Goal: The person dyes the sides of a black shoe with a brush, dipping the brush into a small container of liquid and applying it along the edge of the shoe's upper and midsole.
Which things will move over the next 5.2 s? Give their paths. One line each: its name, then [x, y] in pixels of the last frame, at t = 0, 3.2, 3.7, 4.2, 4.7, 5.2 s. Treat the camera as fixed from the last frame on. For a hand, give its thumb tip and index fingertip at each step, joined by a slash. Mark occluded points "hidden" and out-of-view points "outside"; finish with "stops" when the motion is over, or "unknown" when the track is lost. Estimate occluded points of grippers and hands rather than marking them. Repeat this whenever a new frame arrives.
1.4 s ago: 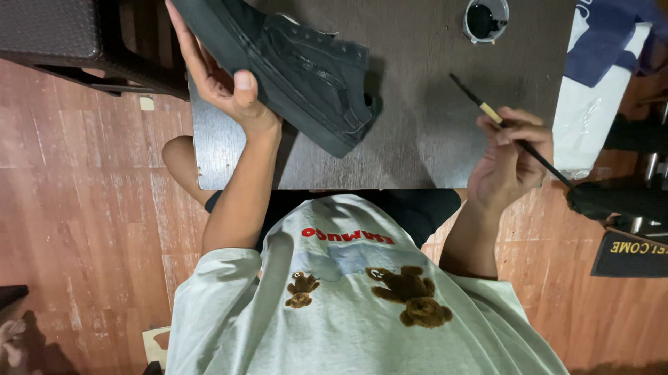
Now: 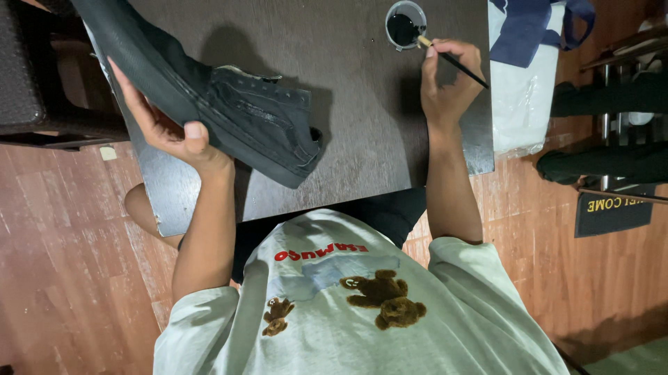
black sneaker with gum sole: [209, 101] hidden hidden [287, 147] [280, 146] [284, 131]
thin black paintbrush: [444, 56] [380, 231] [384, 223] [392, 223] [460, 118] [451, 52]
right hand: [433, 49]/[434, 49] [350, 230]/[360, 232] [355, 221]/[366, 222] [358, 218]/[366, 220] [456, 120]/[471, 119] [434, 43]/[435, 43]

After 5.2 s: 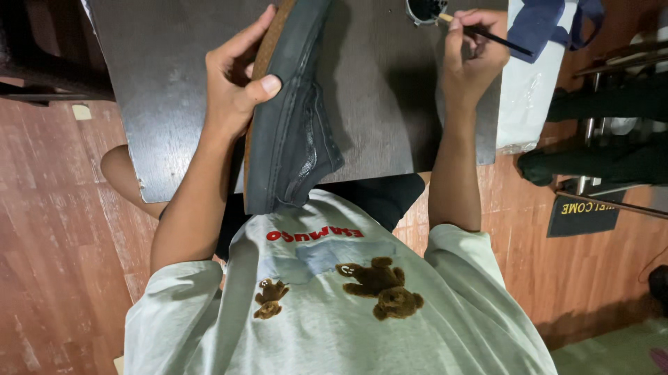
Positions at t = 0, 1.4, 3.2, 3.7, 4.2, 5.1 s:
black sneaker with gum sole: [292, 99] [290, 116] hidden [292, 117] stops
thin black paintbrush: [478, 31] [377, 203] [387, 205] [379, 212] [392, 211] [385, 216]
left hand: [279, 78]/[271, 10] [299, 77]/[277, 60] unknown
right hand: [461, 19]/[462, 19] [348, 203]/[357, 203] [354, 200]/[360, 204] [340, 207]/[347, 209] [353, 201]/[361, 205] [352, 207]/[358, 210]

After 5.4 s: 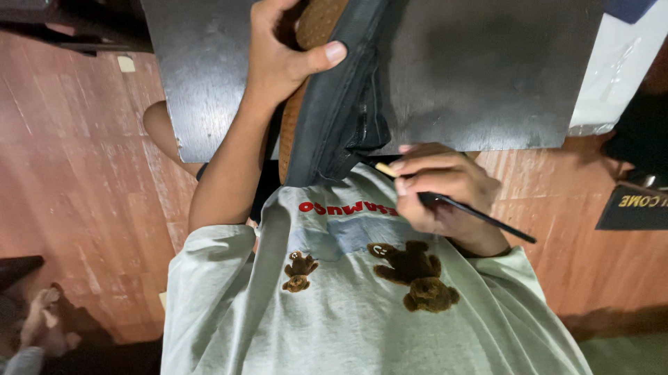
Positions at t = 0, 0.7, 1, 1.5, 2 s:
black sneaker with gum sole: [334, 83] [311, 41] [246, 12] [244, 8] [254, 6]
thin black paintbrush: [439, 196] [538, 160] [545, 152] [531, 118] outside
left hand: [344, 43]/[333, 3] [271, 38]/outside [209, 33]/outside [198, 23]/outside [212, 8]/outside
right hand: [396, 176]/[406, 181] [506, 147]/[521, 154] [522, 138]/[543, 147] [507, 104]/[517, 109] outside

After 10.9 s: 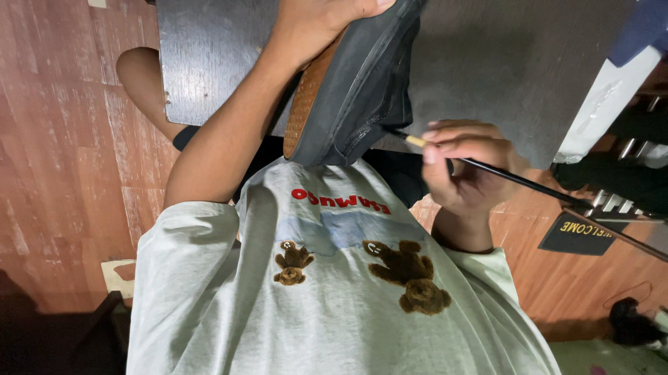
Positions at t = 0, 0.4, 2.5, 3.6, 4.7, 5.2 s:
black sneaker with gum sole: [363, 60] [363, 61] [360, 63] hidden [368, 44] [371, 41]
thin black paintbrush: [480, 165] [475, 171] [476, 157] [507, 109] outside outside
right hand: [427, 145]/[447, 151] [424, 155]/[440, 163] [422, 145]/[439, 141] [453, 107]/[482, 102] outside outside

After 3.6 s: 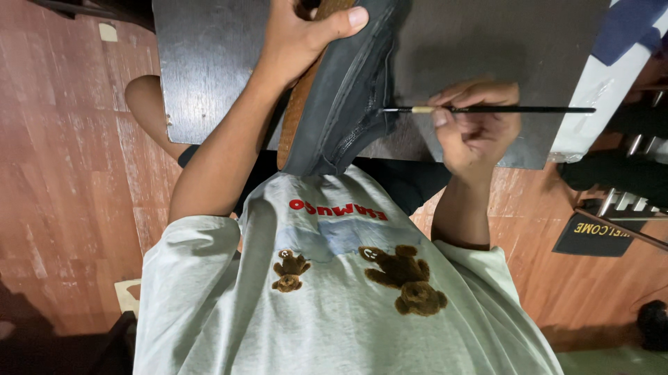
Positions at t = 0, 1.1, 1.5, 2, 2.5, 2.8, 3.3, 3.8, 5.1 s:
black sneaker with gum sole: hidden [353, 57] [354, 55] [349, 55] [349, 73] stops
thin black paintbrush: [485, 109] [660, 3] outside outside [456, 179] [439, 176] [441, 176] [435, 174] [447, 160]
right hand: [435, 111]/[461, 104] outside/[655, 6] outside outside [416, 172]/[430, 175] [397, 167]/[409, 169] [396, 168]/[410, 168] [390, 165]/[403, 167] [400, 147]/[411, 149]

